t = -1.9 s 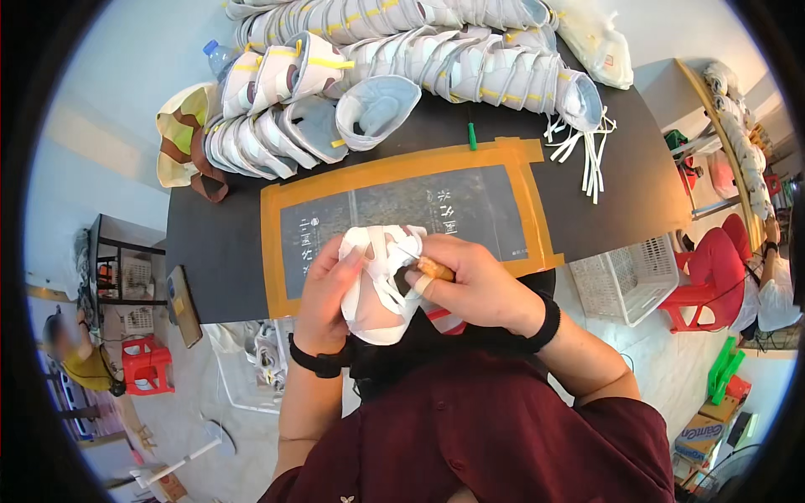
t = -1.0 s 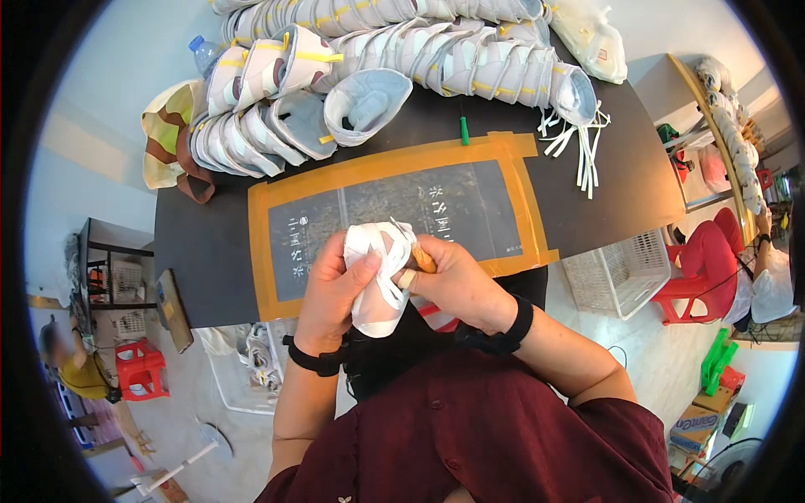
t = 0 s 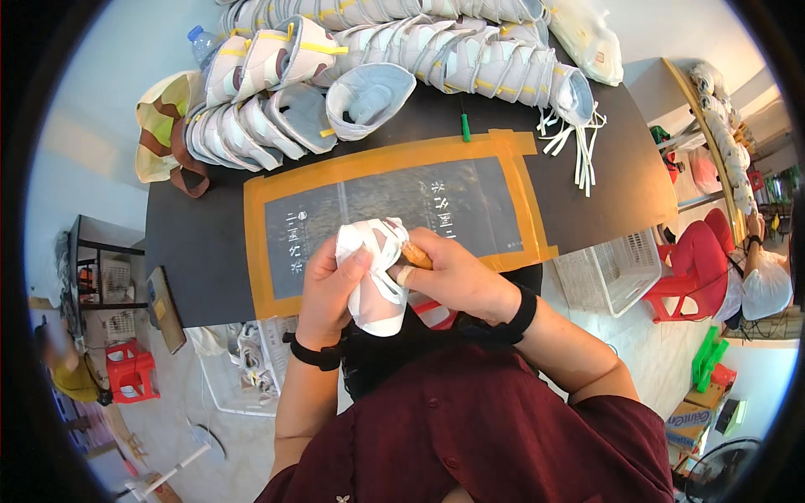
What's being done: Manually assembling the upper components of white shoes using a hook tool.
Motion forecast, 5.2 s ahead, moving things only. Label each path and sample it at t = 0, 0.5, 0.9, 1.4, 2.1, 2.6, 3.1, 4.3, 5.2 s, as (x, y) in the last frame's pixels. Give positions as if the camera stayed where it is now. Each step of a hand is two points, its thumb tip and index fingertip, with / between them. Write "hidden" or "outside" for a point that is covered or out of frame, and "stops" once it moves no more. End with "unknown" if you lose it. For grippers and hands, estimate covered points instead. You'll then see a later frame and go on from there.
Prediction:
white and pink laced shoe upper: (376, 274) (369, 275) (372, 272) (365, 269) (361, 273) (359, 263) (396, 220) (389, 240) (394, 244)
wooden-handled hook tool: (413, 254) (407, 241) (406, 256) (402, 253) (425, 235) (422, 275) (443, 245) (459, 249) (461, 251)
left hand: (364, 256)/(373, 233) (352, 260)/(364, 240) (358, 253)/(373, 232) (349, 251)/(359, 238) (335, 250)/(354, 239) (345, 214)/(375, 217) (375, 269)/(373, 262) (398, 277)/(392, 259) (401, 281)/(394, 254)
right hand: (399, 276)/(395, 256) (396, 279)/(391, 270) (395, 281)/(386, 260) (386, 280)/(383, 269) (411, 269)/(399, 264) (404, 291)/(395, 275) (415, 257)/(417, 247) (420, 260)/(419, 252) (429, 259)/(431, 259)

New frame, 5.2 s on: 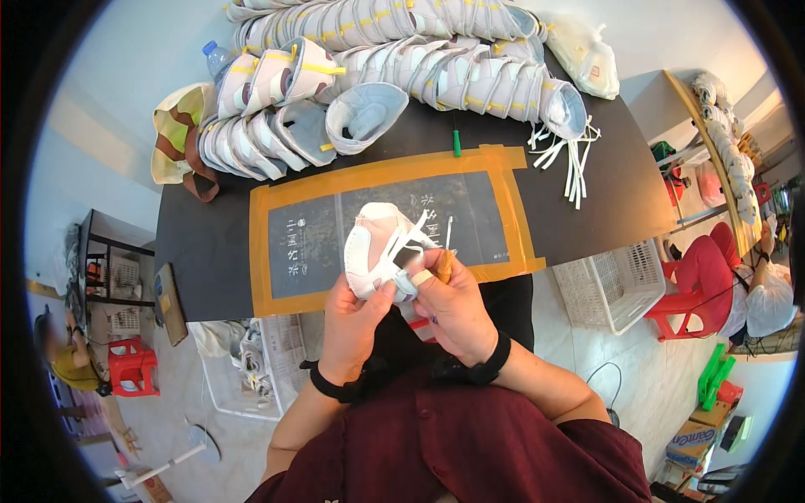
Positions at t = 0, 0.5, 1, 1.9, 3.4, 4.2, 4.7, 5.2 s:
white and pink laced shoe upper: (382, 251) (383, 251) (371, 236) (383, 238) (373, 231) (374, 230) (363, 227) (363, 227)
wooden-handled hook tool: (445, 260) (441, 261) (412, 284) (420, 277) hidden hidden hidden (374, 250)
left hand: (388, 287)/(383, 262) (393, 283)/(386, 259) (379, 264)/(374, 247) (381, 266)/(376, 261) (369, 246)/(372, 240) (369, 248)/(369, 239) (354, 249)/(360, 244) (352, 240)/(360, 240)
right hand: (414, 266)/(417, 267) (413, 264)/(416, 268) (413, 290)/(412, 278) (423, 274)/(416, 268) (405, 255)/(407, 259) (401, 257)/(402, 272) (385, 268)/(383, 262) (380, 259)/(388, 259)

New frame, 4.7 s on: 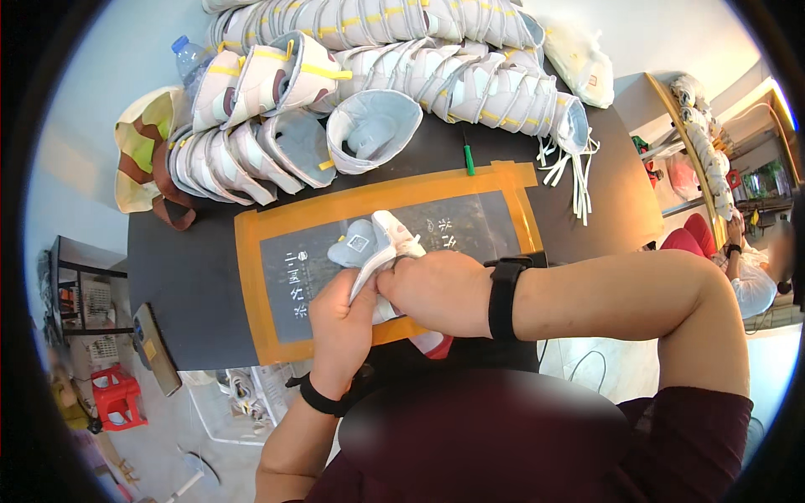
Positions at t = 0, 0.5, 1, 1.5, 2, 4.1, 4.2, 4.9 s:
white and pink laced shoe upper: (377, 253) (380, 255) (362, 295) (395, 303) (388, 301) (421, 342) stops
wooden-handled hook tool: hidden (394, 280) (496, 303) (436, 312) (429, 320) (474, 288) (473, 288) (465, 319)
left hand: (370, 279)/(374, 271) (371, 271)/(376, 268) (337, 302)/(341, 279) (398, 321)/(388, 301) (380, 316)/(382, 302) (384, 352)/(388, 300) (383, 354)/(389, 302) (414, 368)/(413, 353)
right hand: (406, 297)/(401, 288) (405, 290)/(409, 287) (480, 318)/(486, 314) (431, 329)/(414, 311) (430, 330)/(421, 319) (457, 301)/(456, 309) (457, 302)/(456, 309) (441, 345)/(444, 334)

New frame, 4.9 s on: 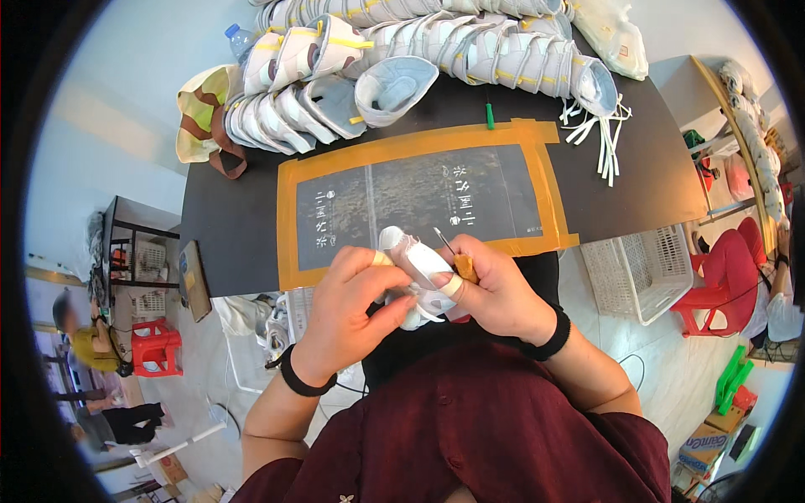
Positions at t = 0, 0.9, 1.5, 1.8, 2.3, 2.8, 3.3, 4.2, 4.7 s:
white and pink laced shoe upper: (419, 274) (461, 336) (462, 345) (460, 349) (465, 317) (456, 256) (443, 246) (402, 282) (397, 274)
wooden-handled hook tool: (460, 260) (488, 309) (485, 333) (479, 339) (508, 294) hidden hidden hidden hidden
left hand: (405, 303)/(402, 283) (438, 354)/(442, 338) (443, 368)/(441, 362) (442, 372)/(434, 367) (403, 315)/(400, 270) (395, 304)/(399, 280) (358, 270)/(385, 248) (416, 311)/(413, 276) (412, 310)/(401, 275)
right hand: (432, 281)/(440, 274) (463, 332)/(471, 328) (455, 360)/(471, 349) (456, 363)/(463, 347) (475, 324)/(462, 302) (496, 260)/(483, 240) (477, 261)/(462, 233) (431, 280)/(421, 279) (436, 273)/(431, 280)

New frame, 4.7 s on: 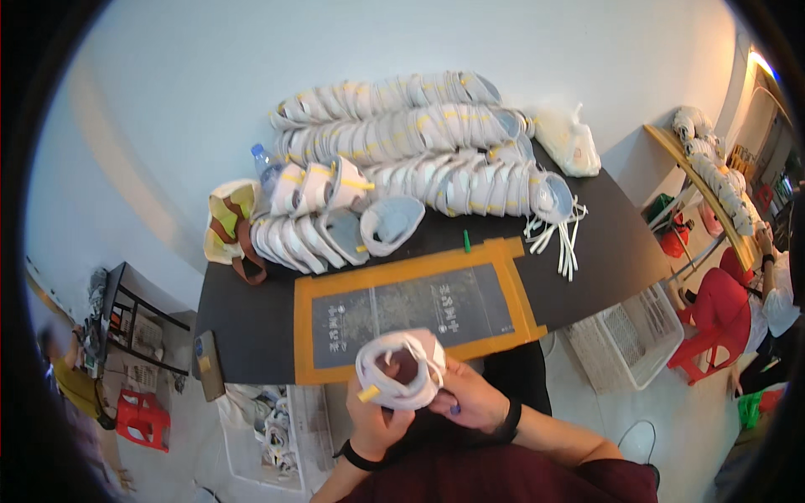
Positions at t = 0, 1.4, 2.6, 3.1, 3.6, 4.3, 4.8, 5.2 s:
white and pink laced shoe upper: (400, 368) (400, 344) (383, 326) (394, 308) (398, 308) (410, 308) (411, 310) (406, 302)
wooden-handled hook tool: hidden (442, 335) (447, 314) (430, 336) (431, 333) hidden hidden hidden
left hand: (412, 397)/(403, 370) (395, 357)/(393, 324) (397, 339)/(384, 310) (405, 321)/(401, 305) (407, 321)/(404, 303) (412, 320)/(410, 314) (411, 323)/(412, 316) (408, 313)/(407, 305)
right hand: (432, 367)/(427, 373) (417, 349)/(420, 341) (439, 325)/(439, 321) (434, 338)/(424, 334) (436, 335)/(427, 332) (437, 325)/(435, 333) (434, 323)/(437, 328) (426, 327)/(434, 321)

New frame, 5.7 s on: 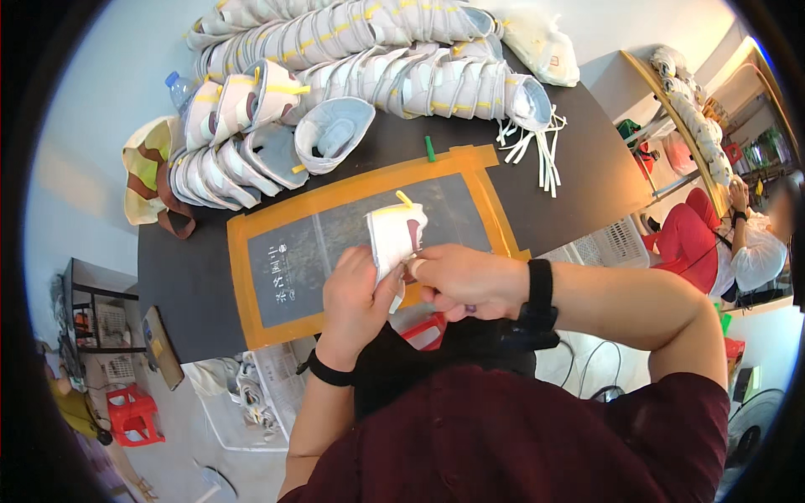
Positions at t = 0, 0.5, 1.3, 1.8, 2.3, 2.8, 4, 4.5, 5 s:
white and pink laced shoe upper: (395, 245) (366, 282) (381, 295) (383, 290) (361, 294) (333, 226) (334, 242) (343, 248) (359, 257)
wooden-handled hook tool: hidden (457, 244) (409, 261) (392, 248) (469, 239) (463, 251) (375, 256) (392, 292) (397, 282)
left hand: (398, 269)/(391, 260) (347, 284)/(347, 249) (375, 288)/(373, 255) (372, 287)/(372, 253) (313, 306)/(339, 271) (367, 269)/(363, 225) (335, 269)/(323, 242) (350, 279)/(344, 254) (370, 315)/(377, 288)
right hand: (414, 274)/(405, 288) (437, 275)/(440, 266) (410, 282)/(403, 268) (398, 278)/(391, 259) (450, 255)/(439, 250) (442, 257)/(434, 245) (383, 269)/(372, 251) (411, 299)/(389, 286) (404, 291)/(391, 275)

